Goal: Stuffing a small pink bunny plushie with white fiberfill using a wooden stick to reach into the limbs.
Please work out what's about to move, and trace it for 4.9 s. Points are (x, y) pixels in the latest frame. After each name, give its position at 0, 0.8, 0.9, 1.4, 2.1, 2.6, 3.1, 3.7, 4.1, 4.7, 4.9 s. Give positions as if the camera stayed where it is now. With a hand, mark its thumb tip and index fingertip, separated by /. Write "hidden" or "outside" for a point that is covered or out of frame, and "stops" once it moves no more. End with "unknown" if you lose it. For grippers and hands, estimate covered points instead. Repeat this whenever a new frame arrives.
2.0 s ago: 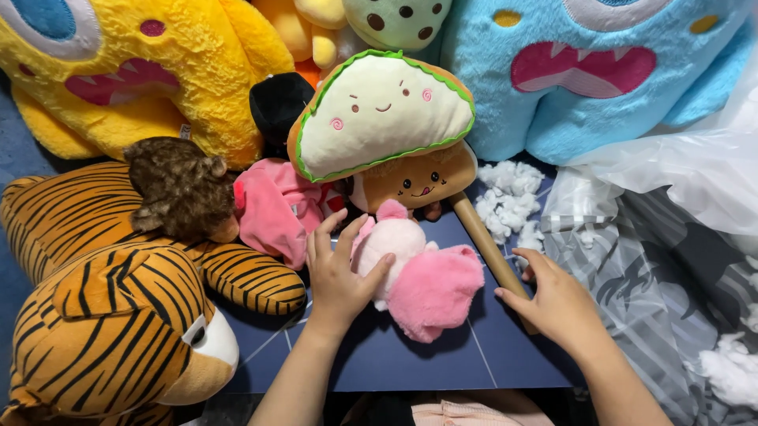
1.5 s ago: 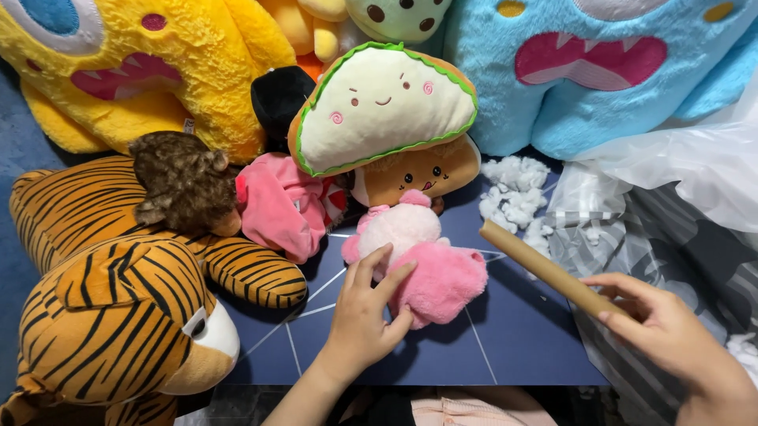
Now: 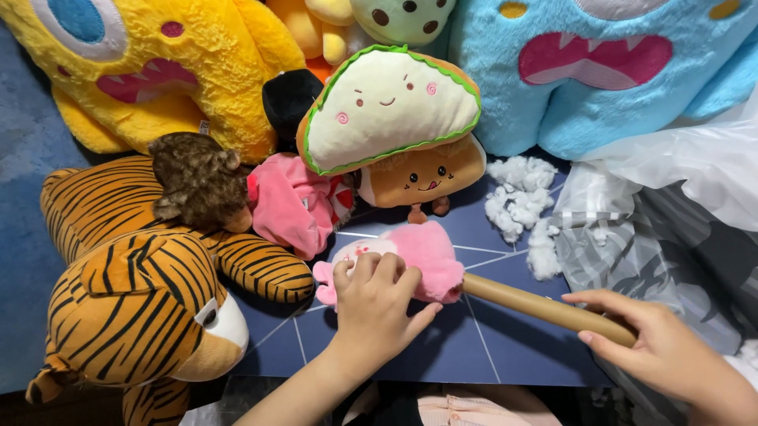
small pink bunny plushie: (393, 265) (410, 256) (409, 255) (398, 245) (401, 244) (400, 239) (401, 245) (387, 241) (395, 246) (412, 247) (412, 244)
brown wooden stick: (547, 310) (496, 321) (489, 314) (520, 337) (486, 300) (526, 309) (531, 316) (460, 293) (512, 324) (509, 312) (534, 320)
left hand: (439, 304)/(407, 287) (445, 298)/(437, 299) (448, 302)/(442, 303) (423, 265)/(420, 259) (433, 283)/(425, 283) (392, 254)/(402, 229) (400, 248)/(402, 235) (405, 244)/(405, 256) (419, 266)/(413, 272) (441, 279)/(433, 281) (427, 262)/(420, 271)
right hand: (584, 337)/(566, 304) (492, 330)/(490, 295) (479, 313)/(474, 278) (546, 376)/(534, 337) (482, 312)/(477, 277) (586, 354)/(603, 319) (568, 357)/(569, 324) (464, 314)/(469, 292) (527, 356)/(536, 339) (505, 326)/(508, 307) (540, 349)/(564, 339)

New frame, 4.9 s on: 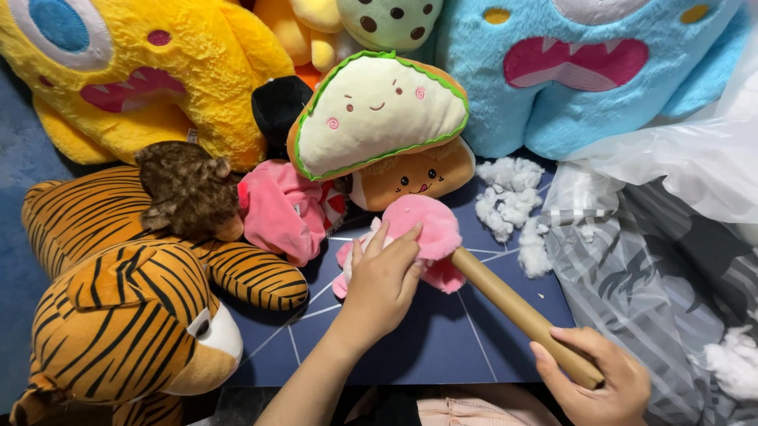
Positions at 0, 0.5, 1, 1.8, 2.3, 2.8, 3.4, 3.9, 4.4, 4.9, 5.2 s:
small pink bunny plushie: (404, 245) (433, 268) (423, 271) (424, 285) (427, 298) (431, 288) (416, 277) (418, 271) (421, 271) (409, 268) (410, 264)
brown wooden stick: (526, 316) (495, 315) (563, 325) (525, 308) (495, 332) (560, 333) (484, 315) (578, 332) (598, 315) (484, 285) (486, 282)
left hand: (419, 262)/(412, 272) (434, 275)/(455, 271) (396, 261)/(424, 249) (414, 269)/(406, 287) (435, 296)/(423, 308) (446, 320)/(418, 253) (416, 315)/(423, 274) (424, 301)/(410, 241) (422, 303)/(413, 243) (407, 303)/(394, 239) (413, 299)/(391, 243)
right hand: (532, 344)/(555, 333) (479, 330)/(494, 326) (603, 344)/(601, 332) (529, 321)/(522, 311) (483, 329)/(472, 319) (577, 344)/(558, 330) (477, 317)/(472, 303) (641, 358)/(617, 343) (633, 339)/(625, 331) (491, 367)/(487, 319) (515, 273)/(536, 233)

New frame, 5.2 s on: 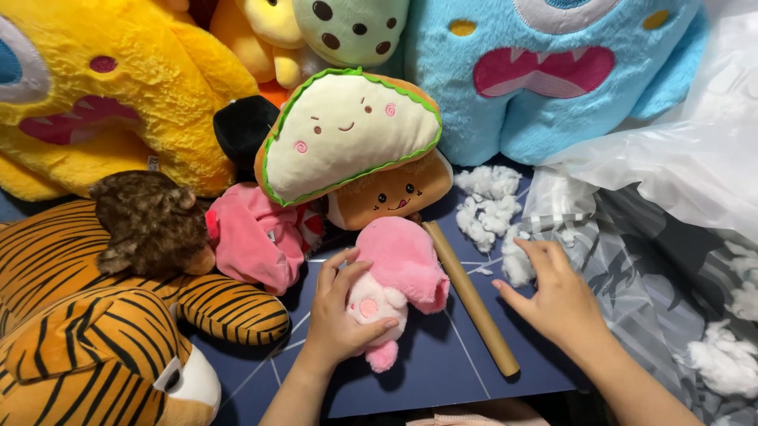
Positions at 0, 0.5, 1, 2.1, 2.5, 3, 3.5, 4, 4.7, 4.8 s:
small pink bunny plushie: (391, 286) (391, 285) (391, 286) (391, 287) (382, 280) (365, 276) (368, 273) (387, 282) stops
white fiberfill clump: (490, 212) (486, 206) (485, 198) (479, 204) (475, 207) (485, 222) (482, 221) (478, 219) (480, 218) (474, 221)
left hand: (396, 323)/(370, 266) (394, 319)/(370, 268) (392, 318)/(370, 267) (393, 316)/(370, 267) (371, 291)/(360, 258) (363, 292)/(387, 279) (368, 273)/(369, 264) (372, 262)/(376, 262) (371, 256)/(368, 256) (370, 253)/(367, 255)
right hand: (498, 286)/(516, 243) (509, 245)/(501, 238) (453, 225)/(465, 172) (473, 222)/(468, 190) (479, 224)/(468, 199) (478, 247)/(476, 196) (476, 257)/(482, 212) (498, 239)/(487, 225) (490, 240)/(503, 227) (490, 236)/(495, 222)

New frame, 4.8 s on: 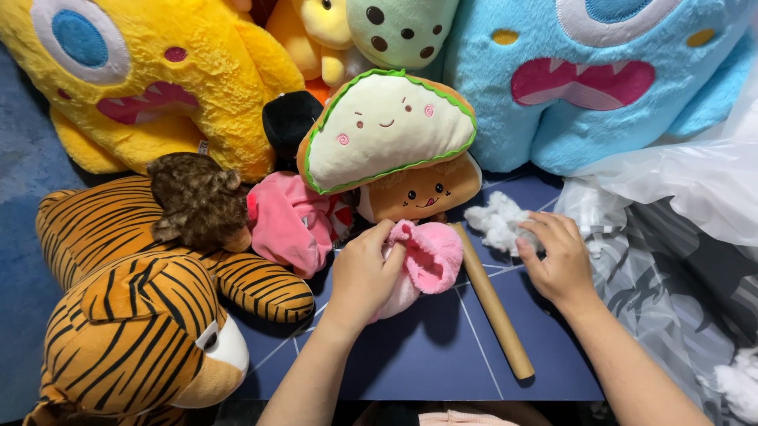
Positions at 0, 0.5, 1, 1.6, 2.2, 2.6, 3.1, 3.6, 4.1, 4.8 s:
white fiberfill clump: (501, 224) (498, 228) (490, 223) (527, 225) (422, 255) (426, 249) (427, 267) (433, 261) (454, 256) (519, 242)
left hand: (399, 243)/(396, 245) (402, 244)/(399, 246) (411, 248)/(399, 241) (413, 243)/(406, 240) (406, 241)/(402, 242) (406, 235)/(403, 242) (406, 239)/(405, 243) (421, 251)/(417, 247) (416, 265)/(411, 242) (392, 262)/(394, 254)
right hand: (516, 239)/(522, 227) (504, 256)/(509, 224) (487, 241)/(485, 221) (523, 227)/(528, 212) (416, 267)/(420, 259) (422, 265)/(429, 243) (414, 281)/(422, 260) (427, 267)/(437, 261) (477, 266)/(485, 241) (551, 218)/(561, 202)

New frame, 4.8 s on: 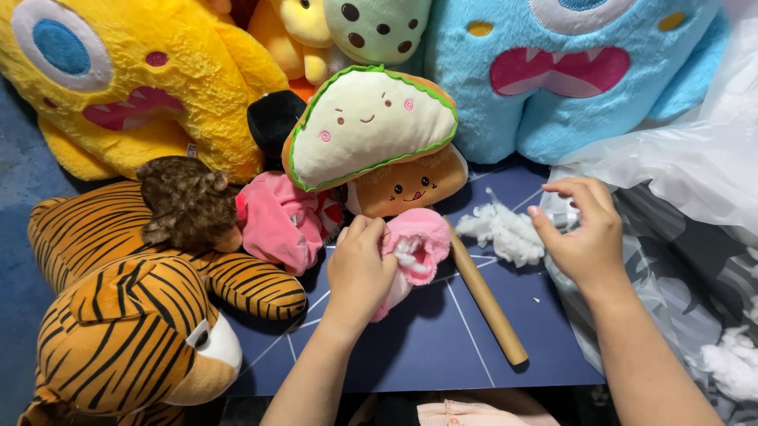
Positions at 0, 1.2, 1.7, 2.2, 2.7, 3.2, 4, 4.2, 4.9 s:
small pink bunny plushie: (402, 260) (393, 274) (394, 272) (393, 276) (393, 274) (393, 273) (383, 275) stops
white fiberfill clump: (506, 232) (497, 220) (507, 210) (541, 194) (585, 152) (425, 243) (408, 259) (404, 260) (407, 246)
left hand: (381, 256)/(382, 249) (403, 259)/(391, 239) (391, 263)/(396, 230) (396, 261)/(397, 232) (397, 256)/(397, 231) (398, 255)/(396, 226) (403, 248)/(395, 225) stops
right hand: (535, 207)/(544, 191) (523, 219)/(525, 202) (529, 212)/(549, 183) (571, 201)/(582, 191) (607, 171)/(627, 135) (464, 237)/(440, 225) (403, 252)/(416, 248) (397, 263)/(398, 241) (405, 248)/(425, 237)

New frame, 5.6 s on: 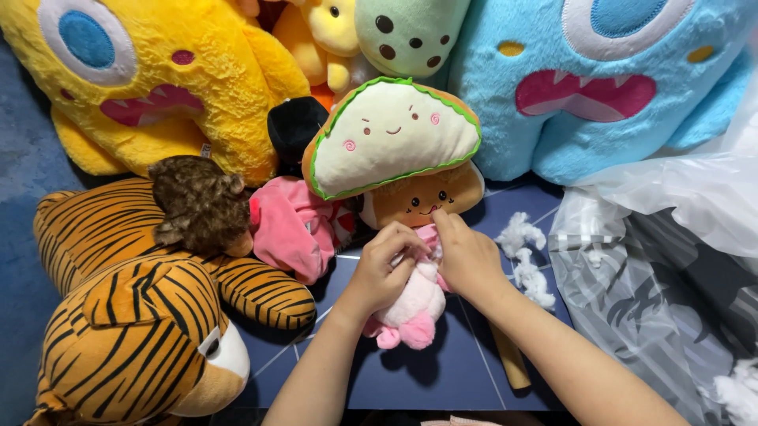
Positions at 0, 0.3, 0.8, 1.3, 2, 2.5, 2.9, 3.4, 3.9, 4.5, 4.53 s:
small pink bunny plushie: (410, 291) (409, 287) (413, 289) (419, 291) (419, 293) (419, 293) (426, 291) (422, 292) stops
white fiberfill clump: (523, 258) (523, 258) (523, 258) (523, 258) (523, 258) (523, 258) (526, 257) (526, 269) (464, 291) (535, 291) (535, 291)
left hand: (413, 256)/(429, 252) (402, 250)/(419, 245) (413, 257)/(421, 253) (433, 269)/(441, 242) (424, 267)/(436, 241) (422, 266)/(441, 243) (414, 269)/(436, 243) (414, 268)/(432, 243) stops
right hand: (447, 256)/(435, 220) (442, 270)/(436, 250) (423, 299)/(436, 276) (434, 319)/(449, 305) (467, 308)/(468, 295) (450, 308)/(454, 305) (516, 264)/(511, 216) (537, 270)/(528, 250) (458, 287)/(459, 279) (444, 274)/(444, 274) (445, 279)/(443, 278)

